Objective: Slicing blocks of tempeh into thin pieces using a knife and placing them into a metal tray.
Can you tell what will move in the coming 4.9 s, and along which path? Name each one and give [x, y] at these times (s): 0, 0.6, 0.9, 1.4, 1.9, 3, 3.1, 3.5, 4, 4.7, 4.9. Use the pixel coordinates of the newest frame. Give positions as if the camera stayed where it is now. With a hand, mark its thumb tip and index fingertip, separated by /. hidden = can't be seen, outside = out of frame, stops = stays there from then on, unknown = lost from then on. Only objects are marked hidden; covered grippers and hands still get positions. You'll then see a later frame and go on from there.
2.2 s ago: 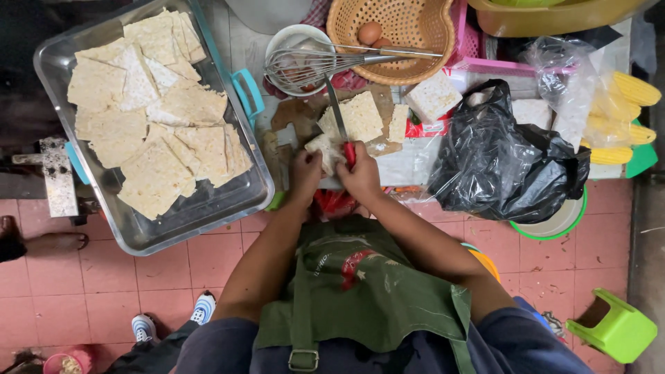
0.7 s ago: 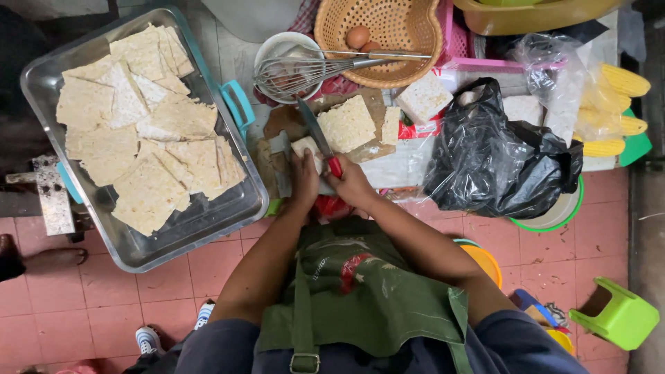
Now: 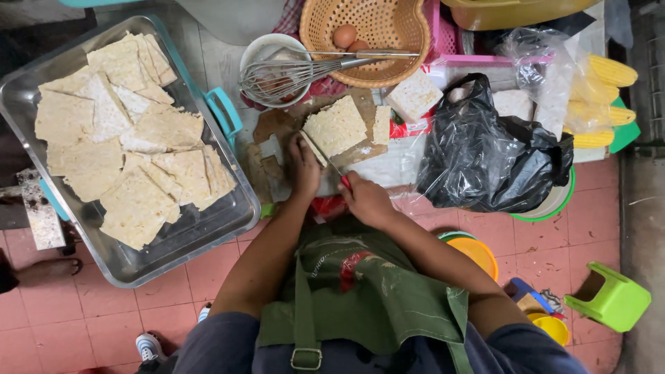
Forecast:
red-handled knife: [330, 164] [330, 154] [326, 159] [323, 166] [323, 168] [323, 162] [321, 163] [320, 165] [317, 168] [320, 173] [319, 174]
small cut tempeh block: [313, 149] [312, 162] [301, 162] [301, 156] stops
left hand: [302, 140]/[300, 133] [302, 155]/[292, 151] [293, 146]/[278, 135] [300, 160]/[290, 134] [300, 159]/[290, 135] [303, 160]/[292, 135] [303, 159]/[292, 134] [302, 159]/[292, 135] [301, 159]/[289, 135] stops
right hand: [341, 186]/[350, 182] [342, 181]/[345, 183] [340, 177]/[348, 169] [338, 184]/[339, 183] [337, 183]/[337, 186] [336, 176]/[337, 180] [334, 176]/[336, 181] [330, 179]/[332, 185] stops

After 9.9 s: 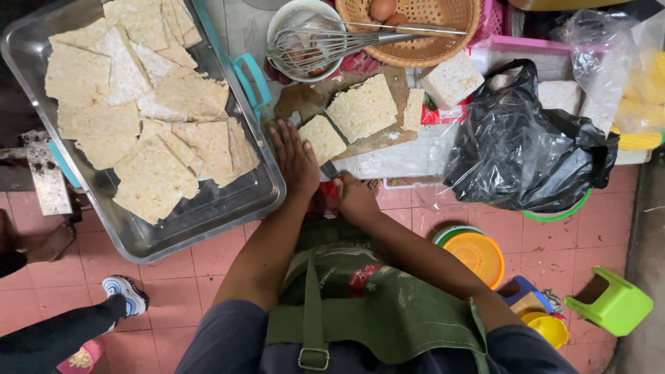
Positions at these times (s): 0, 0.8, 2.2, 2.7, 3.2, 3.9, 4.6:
red-handled knife: [327, 168] [332, 172] [432, 122] [444, 129] stops
square thin tempeh slice: hidden hidden hidden hidden hidden [364, 131] [357, 117]
left hand: [306, 143]/[288, 121] [310, 140]/[290, 118] [334, 170]/[322, 124] [315, 149]/[303, 125] [300, 150]/[289, 127] [311, 134]/[306, 128] [321, 141]/[320, 132]
right hand: [336, 179]/[340, 180] [347, 189]/[351, 185] [444, 151]/[459, 148] [385, 164]/[388, 147] [320, 171]/[320, 145] [318, 170]/[301, 157] [366, 114]/[365, 106]

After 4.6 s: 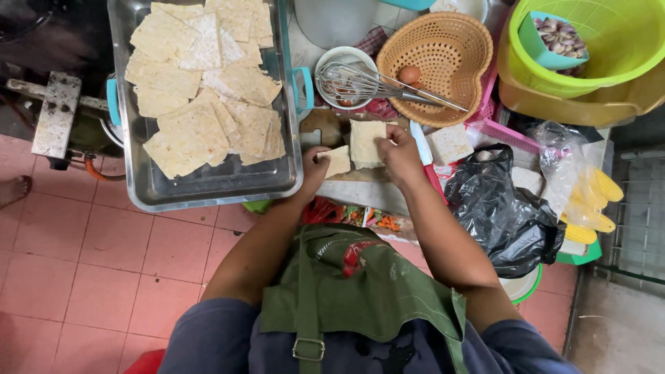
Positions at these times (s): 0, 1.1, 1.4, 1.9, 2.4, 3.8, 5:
small cut tempeh block: [335, 160] [170, 101] hidden hidden hidden hidden hidden
stack of tempeh slices: [368, 149] [368, 149] [368, 149] [383, 151] [379, 150] [270, 183] [273, 159]
square thin tempeh slice: [368, 140] [212, 75] [216, 66] stops
tempeh end slice with white rind: hidden hidden hidden hidden hidden [385, 165] [390, 138]
left hand: [328, 158]/[329, 151] [150, 99]/[122, 81] [259, 115]/[256, 98] [364, 159]/[362, 147] [361, 149]/[356, 147] [219, 182]/[195, 163] [248, 154]/[235, 127]
right hand: [376, 139]/[376, 134] [255, 66]/[260, 45] [395, 89]/[397, 76] [394, 156]/[408, 143] [374, 154]/[398, 138] [278, 185]/[269, 156] [387, 159]/[398, 135]

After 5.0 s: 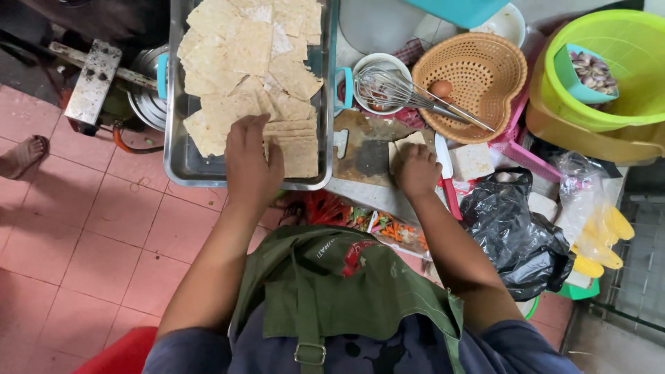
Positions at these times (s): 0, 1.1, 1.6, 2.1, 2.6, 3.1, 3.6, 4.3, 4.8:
red-handled knife: [447, 177] [447, 177] [447, 177] [447, 177] [447, 177] [447, 177] [426, 165] [370, 178] [369, 183]
tempeh end slice with white rind: [407, 149] [422, 163] [427, 158] [303, 177] [278, 167] [254, 157] stops
white tempeh block: [472, 162] [472, 162] [472, 162] [472, 162] [472, 162] [459, 158] [355, 162] [348, 158] [356, 156]
left hand: [273, 144]/[265, 116] [271, 150]/[261, 126] [243, 147]/[235, 127] [247, 158]/[240, 138] [325, 160]/[330, 146] [395, 186]/[398, 181] [369, 158]/[352, 149] [354, 150]/[330, 139] [361, 147]/[342, 133]
right hand: [401, 168]/[416, 146] [403, 175]/[402, 149] [429, 162]/[442, 131] [311, 178]/[289, 145] [430, 172]/[437, 159] [443, 171]/[486, 150] [407, 178]/[419, 172] [372, 198]/[378, 194] [370, 206]/[377, 203]

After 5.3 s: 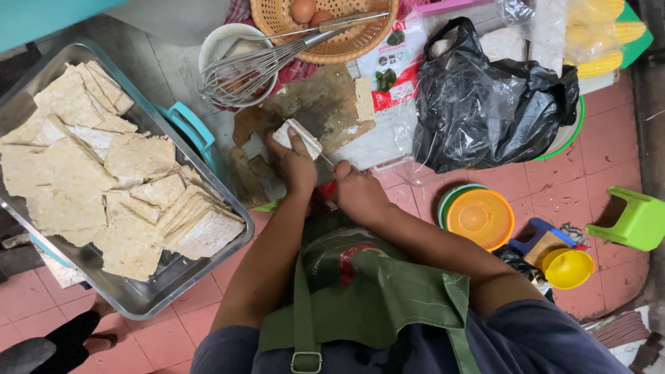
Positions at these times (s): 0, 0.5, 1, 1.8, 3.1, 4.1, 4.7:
small square tempeh slice: hidden [307, 135] [309, 134] [324, 116] [324, 116] hidden hidden
small square tempeh slice: hidden hidden hidden hidden [304, 135] [324, 116] [324, 116]
right hand: [331, 197]/[344, 174] [332, 179]/[339, 166] [335, 187]/[342, 171] [335, 178]/[345, 171] [335, 197]/[341, 170] stops

